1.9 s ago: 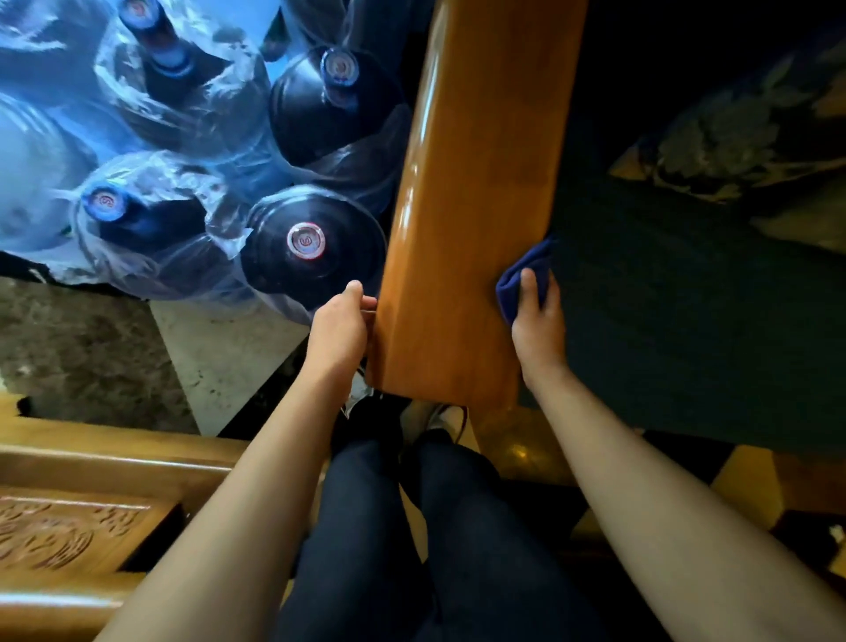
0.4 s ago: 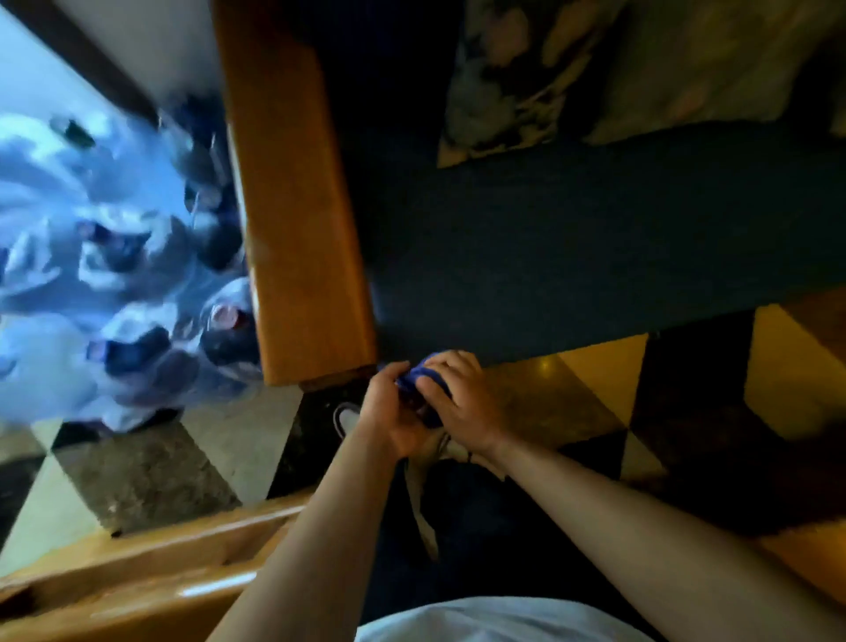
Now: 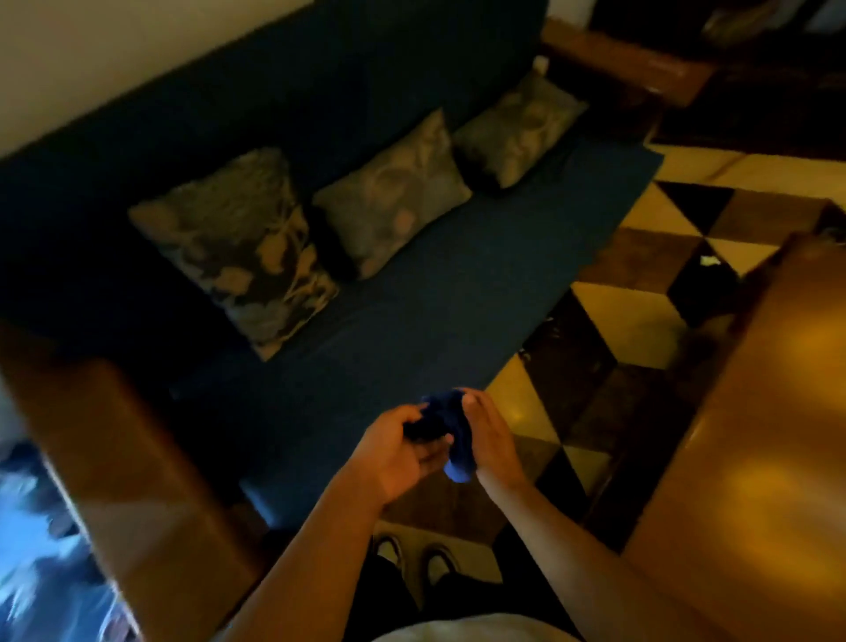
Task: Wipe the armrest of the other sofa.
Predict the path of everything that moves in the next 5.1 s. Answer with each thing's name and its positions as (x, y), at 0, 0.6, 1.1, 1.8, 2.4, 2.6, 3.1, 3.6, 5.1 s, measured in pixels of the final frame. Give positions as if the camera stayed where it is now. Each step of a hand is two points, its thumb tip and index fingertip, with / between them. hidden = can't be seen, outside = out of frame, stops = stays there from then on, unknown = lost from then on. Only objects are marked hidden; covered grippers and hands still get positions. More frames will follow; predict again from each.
blue cleaning cloth: (447, 426) (538, 322) (630, 219) (738, 131) (706, 81) (696, 68) (667, 81) (631, 79) (647, 102)
left hand: (432, 410)/(444, 406) (557, 286)/(556, 297) (614, 208)/(633, 209) (734, 114)/(728, 145) (686, 79)/(687, 78) (681, 65)/(674, 68) (652, 86)/(645, 96) (607, 89)/(611, 97) (609, 114)/(623, 111)
right hand: (469, 399)/(451, 401) (552, 279)/(544, 282) (667, 206)/(633, 217) (749, 103)/(739, 110) (725, 63)/(720, 69) (712, 50)/(709, 59) (672, 68)/(672, 67) (618, 68)/(619, 64) (665, 110)/(651, 117)

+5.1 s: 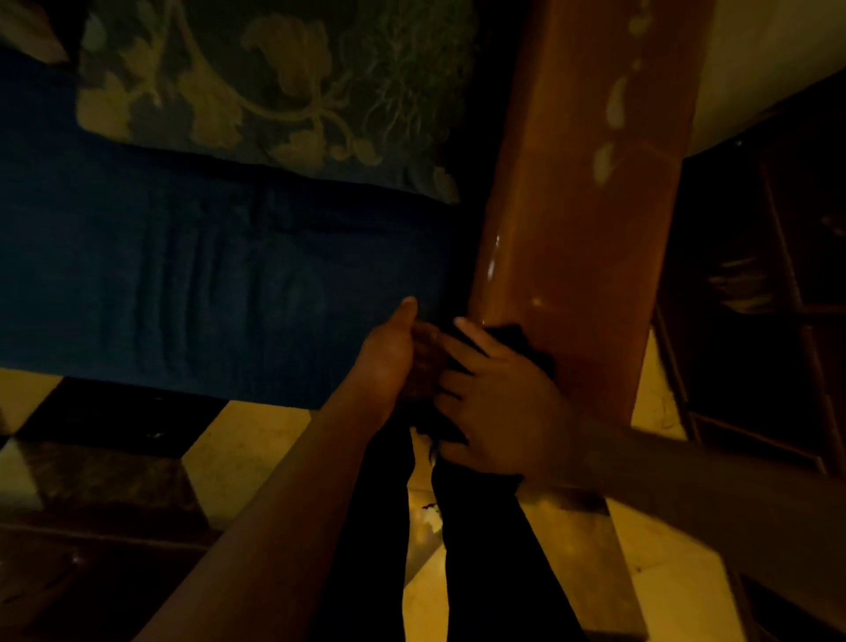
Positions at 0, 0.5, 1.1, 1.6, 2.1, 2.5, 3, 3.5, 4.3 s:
blue cleaning cloth: (492, 384) (505, 214) (588, 228) (595, 151) (569, 160) outside outside outside (512, 59)
left hand: (410, 297)/(446, 332) (393, 301)/(436, 329) (500, 104)/(513, 144) (485, 102)/(494, 140) (482, 148)/(494, 169) outside outside outside (463, 324)/(464, 344)
right hand: (439, 446)/(451, 408) (446, 295)/(476, 275) (572, 196)/(632, 132) (579, 165)/(561, 92) (538, 163)/(535, 90) outside outside outside (502, 47)/(511, 38)

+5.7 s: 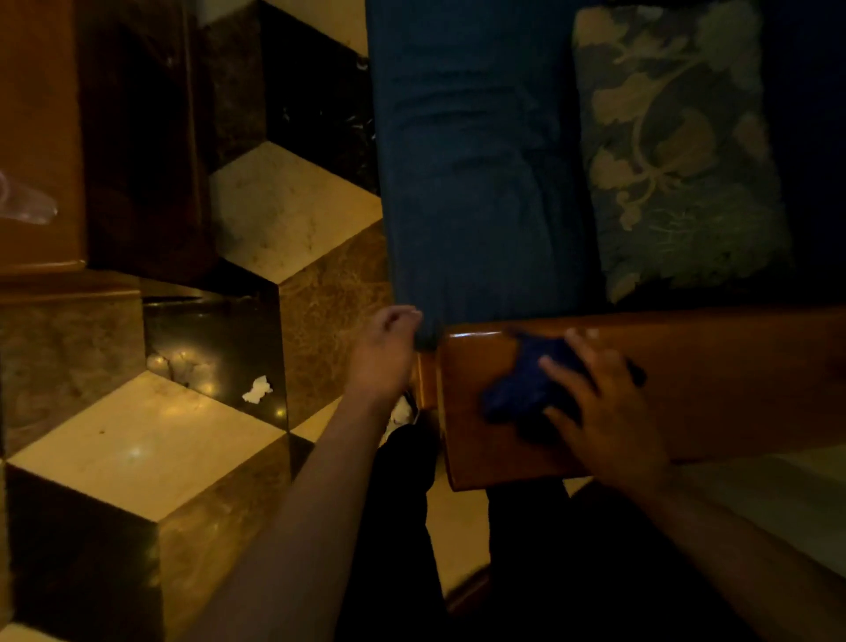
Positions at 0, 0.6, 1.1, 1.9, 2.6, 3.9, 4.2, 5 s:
blue cleaning cloth: (545, 380) (761, 371) outside (640, 305) (576, 448) outside outside outside
left hand: (422, 309)/(429, 308) (656, 310)/(601, 318) (761, 313)/(685, 315) (516, 370)/(476, 336) (477, 472)/(469, 471) outside outside unknown
right hand: (546, 379)/(556, 342) (790, 378)/(830, 366) outside (611, 305)/(623, 297) (636, 480)/(588, 434) outside outside unknown

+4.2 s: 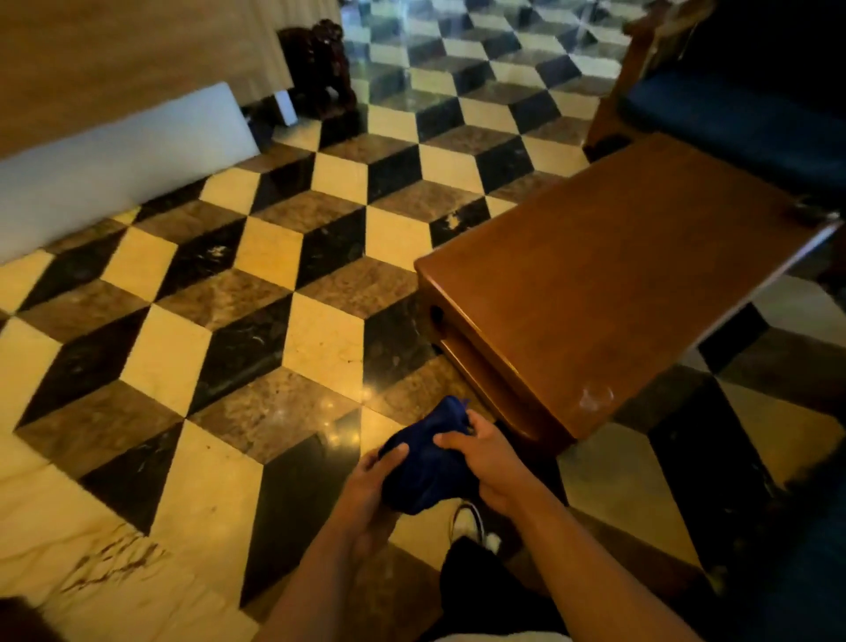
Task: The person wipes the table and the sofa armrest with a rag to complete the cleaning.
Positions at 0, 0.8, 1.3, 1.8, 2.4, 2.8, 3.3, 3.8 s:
blue cleaning cloth: (426, 459) (301, 236) (307, 152) (350, 80) (456, 47) (530, 53) (629, 33) (662, 124)
left hand: (405, 444)/(405, 438) (282, 242)/(284, 247) (284, 130)/(279, 144) (345, 43)/(352, 48) (453, 37)/(456, 40) (519, 48)/(535, 45) (634, 20)/(633, 33) (668, 119)/(681, 123)
right hand: (429, 433)/(435, 414) (308, 215)/(320, 214) (331, 162)/(327, 161) (379, 72)/(365, 93) (465, 41)/(475, 44) (530, 55)/(545, 51) (646, 29)/(649, 37) (657, 126)/(668, 131)

